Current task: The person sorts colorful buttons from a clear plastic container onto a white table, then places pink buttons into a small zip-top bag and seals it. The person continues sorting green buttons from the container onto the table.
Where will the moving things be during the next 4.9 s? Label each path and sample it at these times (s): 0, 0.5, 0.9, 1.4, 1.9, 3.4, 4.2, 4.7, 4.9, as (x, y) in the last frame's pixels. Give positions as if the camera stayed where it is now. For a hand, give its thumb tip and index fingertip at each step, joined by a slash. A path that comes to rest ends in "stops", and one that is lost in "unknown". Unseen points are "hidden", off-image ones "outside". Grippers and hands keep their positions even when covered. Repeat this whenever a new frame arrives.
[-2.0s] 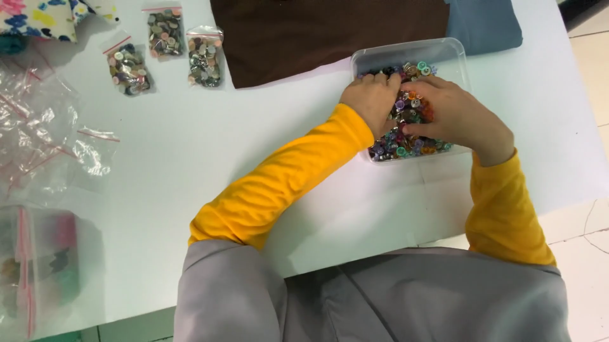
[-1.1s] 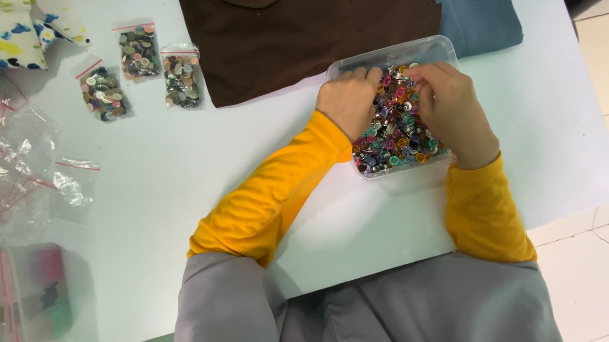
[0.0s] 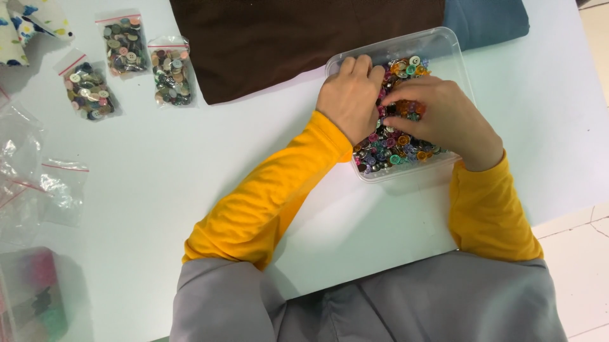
pink button: hidden hidden hidden hidden (384, 109) hidden (269, 139) stops
left hand: (372, 109)/(376, 79) (360, 106)/(366, 102) (365, 109)/(369, 97) (352, 102)/(374, 83) (367, 128)/(375, 104) (240, 158)/(236, 143) (239, 156)/(237, 144) (257, 156)/(254, 135) (332, 127)/(334, 105)
right hand: (386, 124)/(382, 106) (397, 113)/(392, 101) (397, 111)/(383, 100) (402, 95)/(404, 93) (391, 108)/(386, 108) (252, 148)/(251, 145) (260, 149)/(253, 140) (279, 190)/(268, 184) (376, 119)/(352, 112)

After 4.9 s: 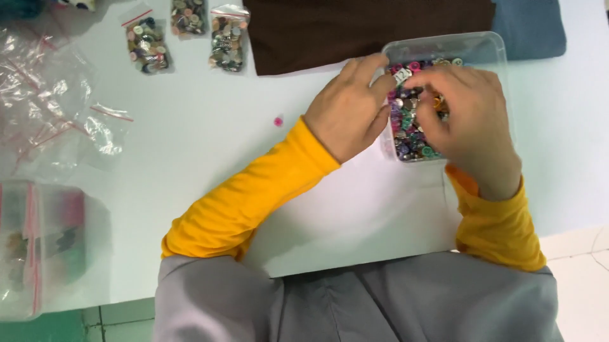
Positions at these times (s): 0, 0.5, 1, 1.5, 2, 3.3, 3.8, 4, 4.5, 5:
pink button: hidden hidden hidden (270, 87) (193, 132) (207, 134) stops
pink button: hidden hidden (448, 64) (351, 125) (240, 128) (246, 128) stops
left hand: (382, 105)/(389, 83) (414, 75)/(411, 75) (433, 69)/(436, 63) (273, 90)/(280, 79) (200, 136)/(202, 127) (197, 112)/(193, 94) (406, 95)/(421, 82) (405, 87)/(407, 84) (398, 74)/(418, 66) (425, 71)/(437, 36)
right hand: (431, 98)/(409, 89) (434, 84)/(428, 69) (456, 64)/(443, 61) (347, 136)/(347, 106) (234, 131)/(232, 127) (273, 123)/(272, 107) (451, 89)/(433, 82) (426, 93)/(420, 79) (438, 75)/(431, 66) (432, 64)/(423, 57)

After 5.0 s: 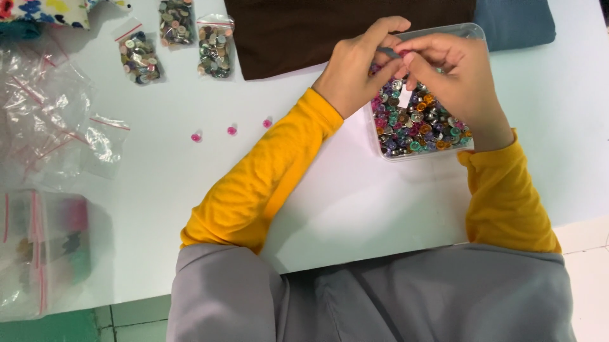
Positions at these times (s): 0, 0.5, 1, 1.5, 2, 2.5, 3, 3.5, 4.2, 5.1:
pink button: hidden (280, 127) (269, 136) (267, 134) stops
pink button: (403, 54) (345, 97) (303, 128) (300, 124) stops
pink button: hidden hidden hidden hidden hidden hidden hidden hidden (249, 140) (193, 147)
left hand: (401, 63)/(407, 28) (276, 136)/(272, 132) (265, 143)/(260, 138) (262, 144)/(259, 134) (375, 99)/(402, 80) (373, 90)/(375, 89) (375, 88)/(384, 76) (372, 83)/(376, 87) (258, 147)/(253, 138) (202, 150)/(186, 128)
right hand: (404, 56)/(395, 50) (305, 135)/(297, 115) (291, 132)/(295, 126) (293, 135)/(298, 127) (402, 88)/(414, 97) (384, 97)/(398, 101) (387, 99)/(395, 94) (387, 99)/(384, 103) (291, 163)/(287, 162) (227, 144)/(215, 125)

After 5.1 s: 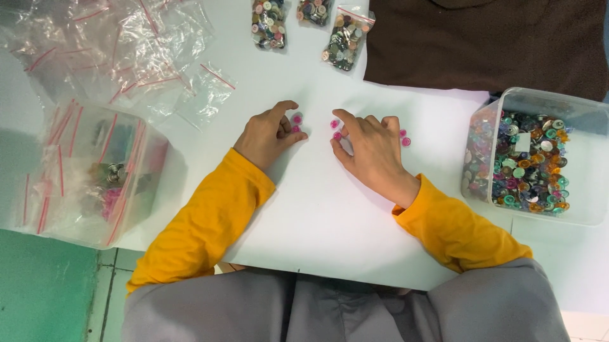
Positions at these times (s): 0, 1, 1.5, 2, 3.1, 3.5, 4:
pink button: (295, 129) (298, 131) (392, 140) stops
pink button: (337, 136) (339, 137) (428, 142) stops
left hand: (301, 135)/(295, 109) (308, 130)/(302, 119) (415, 150)/(418, 126) (496, 162)/(504, 154) (516, 128)/(512, 139) (483, 133)/(493, 137) (521, 128)/(518, 131)
right hand: (337, 140)/(336, 118) (331, 135)/(336, 125) (423, 146)/(423, 136) (512, 187)/(527, 173) (555, 143)/(555, 130) (563, 150)/(554, 133) (552, 148)/(564, 132)

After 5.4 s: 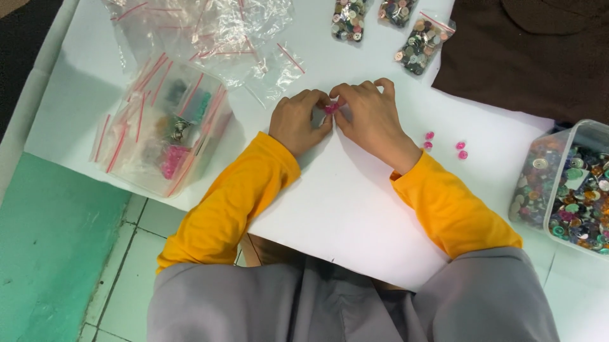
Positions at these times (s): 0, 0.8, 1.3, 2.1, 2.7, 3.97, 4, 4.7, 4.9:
small clear zip-top bag: (278, 72) (278, 72) (365, 72) (354, 88) (340, 94) (316, 67) (318, 67) (334, 88) (324, 75)
pink button: (492, 131) (492, 131) (492, 131) (492, 131) (492, 131) (492, 131) (492, 131) (492, 131) (463, 121)
pink button: (492, 138) (492, 138) (492, 138) (492, 138) (492, 138) (492, 138) (492, 138) (492, 138) (366, 129)
pink button: (334, 106) (334, 110) (334, 110) (334, 110) (334, 110) (345, 115) (350, 108) (332, 98) (326, 95)
left hand: (329, 116)/(328, 103) (304, 91)/(304, 89) (348, 61)/(354, 51) (382, 119)/(361, 50) (349, 83)/(362, 57) (301, 33)/(336, 33) (304, 36)/(339, 35) (326, 56)/(363, 60) (310, 42)/(343, 42)
right hand: (340, 112)/(333, 99) (319, 87)/(330, 41) (386, 62)/(389, 67) (366, 78)/(365, 82) (353, 103)/(348, 82) (350, 115)/(339, 108) (353, 113)/(344, 104) (385, 85)/(381, 87) (373, 134)/(355, 129)

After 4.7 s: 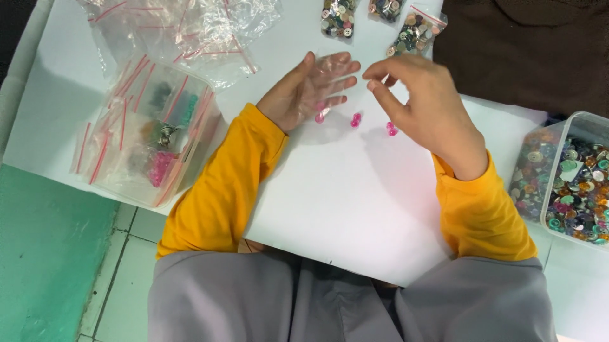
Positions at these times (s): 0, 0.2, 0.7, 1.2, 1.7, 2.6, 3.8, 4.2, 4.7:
small clear zip-top bag: (322, 85) (311, 72) (342, 99) (340, 96) (360, 123) (369, 112) (397, 130) (387, 113) (390, 119)
pink button: (424, 131) (424, 131) (424, 131) (424, 131) (424, 131) (424, 131) (439, 110) hidden hidden
pink button: (455, 141) (455, 141) (455, 141) (455, 141) hidden hidden hidden hidden (446, 126)
pink button: (357, 117) (365, 112) (389, 97) hidden hidden hidden hidden hidden hidden
pink button: (390, 125) (390, 125) (390, 125) hidden hidden (435, 100) hidden hidden hidden
pink button: (421, 141) (421, 141) (421, 141) (421, 141) (421, 141) (421, 141) (439, 112) hidden hidden
pink button: (457, 148) (457, 148) (457, 148) (457, 148) (457, 148) (457, 148) (457, 148) (454, 141) (450, 129)
pink button: (354, 123) (355, 127) (382, 132) (367, 136) (385, 105) hidden hidden hidden hidden
pink button: (392, 131) (392, 131) (392, 131) hidden hidden (438, 104) hidden hidden hidden
pink button: (319, 118) (316, 105) (336, 122) (335, 121) (351, 142) (358, 138) hidden hidden hidden
left hand: (311, 54)/(349, 57) (294, 39)/(328, 38) (332, 83)/(366, 77) (331, 75)/(363, 73) (363, 109)/(387, 113) (364, 79)/(396, 85) (401, 108)/(421, 110) (381, 81)/(410, 85) (386, 88)/(416, 94)
right hand: (372, 82)/(368, 84) (362, 131)/(344, 126) (388, 105)/(385, 97) (375, 135)/(374, 140) (388, 110)/(377, 97) (430, 108)/(428, 91) (441, 116)/(444, 104) (461, 119)/(458, 111) (448, 132)/(446, 121)

